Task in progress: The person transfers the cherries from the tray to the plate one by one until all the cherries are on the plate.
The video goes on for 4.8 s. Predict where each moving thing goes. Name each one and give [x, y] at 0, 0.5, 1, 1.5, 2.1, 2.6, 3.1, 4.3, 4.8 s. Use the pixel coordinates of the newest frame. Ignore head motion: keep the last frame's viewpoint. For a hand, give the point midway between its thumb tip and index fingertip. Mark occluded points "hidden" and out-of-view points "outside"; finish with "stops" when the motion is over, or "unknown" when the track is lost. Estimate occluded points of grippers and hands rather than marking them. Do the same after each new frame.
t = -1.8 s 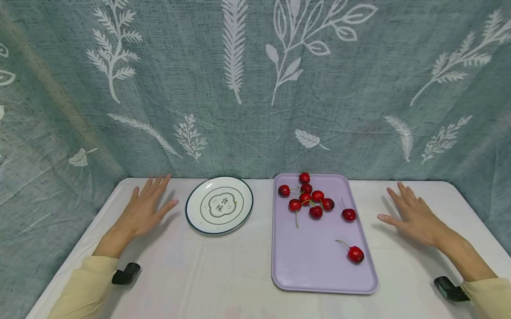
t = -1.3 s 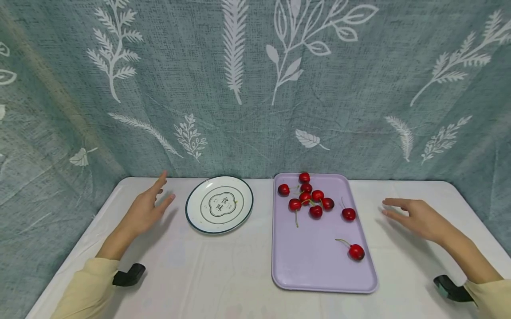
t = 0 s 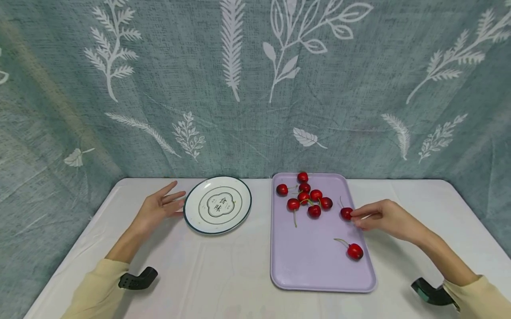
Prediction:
red cherry: [354, 252] [354, 252] [354, 252] [355, 253] [349, 250] [324, 234] [292, 220] [242, 197] [226, 188]
left hand: [173, 189] [175, 195] [178, 200] stops
right hand: [341, 218] [330, 227] [325, 235] [324, 239] [320, 233] [306, 213] [293, 205] [250, 194] [234, 183]

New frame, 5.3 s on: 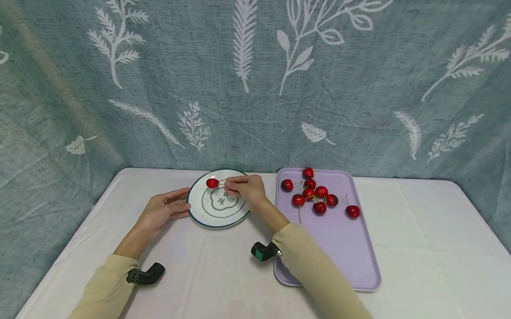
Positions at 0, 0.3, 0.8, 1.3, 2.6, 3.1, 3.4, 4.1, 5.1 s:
right hand: [218, 182] [216, 187] [215, 190] [213, 194] [242, 172] [274, 168] [296, 173] [326, 187] [336, 194]

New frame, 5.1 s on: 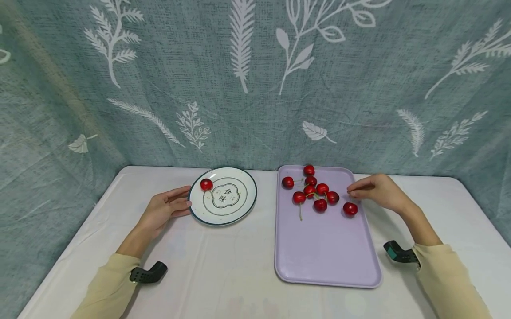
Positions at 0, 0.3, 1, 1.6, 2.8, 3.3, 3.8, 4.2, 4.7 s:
red cherry: [350, 209] [342, 204] [323, 182] hidden [233, 187] [213, 195] [204, 192] [203, 190] [201, 200]
right hand: [336, 191] [340, 191] [327, 182] [304, 174] [235, 185] [215, 192] [209, 196] stops

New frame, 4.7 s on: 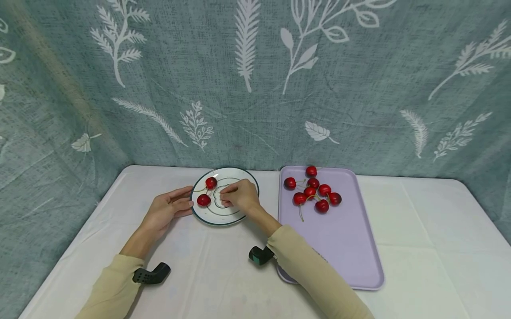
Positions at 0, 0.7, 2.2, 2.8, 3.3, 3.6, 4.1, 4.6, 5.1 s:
red cherry: [311, 172] [311, 172] [311, 172] [311, 172] [311, 172] [311, 173] [300, 168] [273, 168] [245, 169]
right hand: [212, 194] [216, 185] [316, 157] [315, 163] [316, 164] [315, 164] [301, 160] [275, 161] [249, 164]

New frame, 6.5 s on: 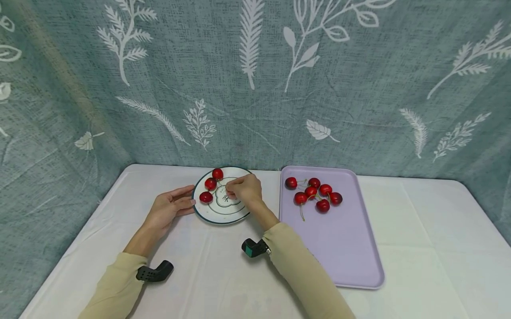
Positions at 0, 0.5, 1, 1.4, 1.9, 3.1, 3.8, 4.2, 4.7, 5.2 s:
right hand: [218, 186] [216, 191] [215, 190] [215, 181] [230, 166] [308, 179] [296, 206] [291, 208] [289, 212] [291, 212]

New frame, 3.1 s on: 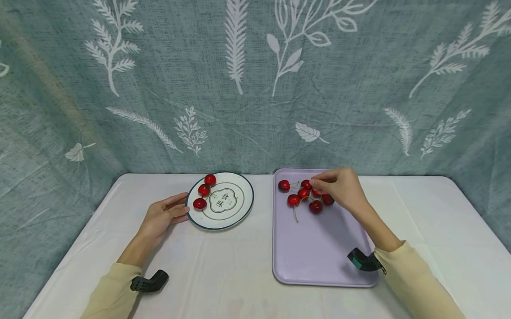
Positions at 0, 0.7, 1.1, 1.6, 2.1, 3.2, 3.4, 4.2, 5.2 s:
red cherry: [293, 200] [293, 200] [293, 200] [294, 201] [291, 201] [252, 173] [248, 170] [228, 172] [221, 176]
right hand: [299, 180] [289, 208] [285, 210] [283, 214] [284, 214] [245, 188] [239, 185] [221, 187] [213, 188]

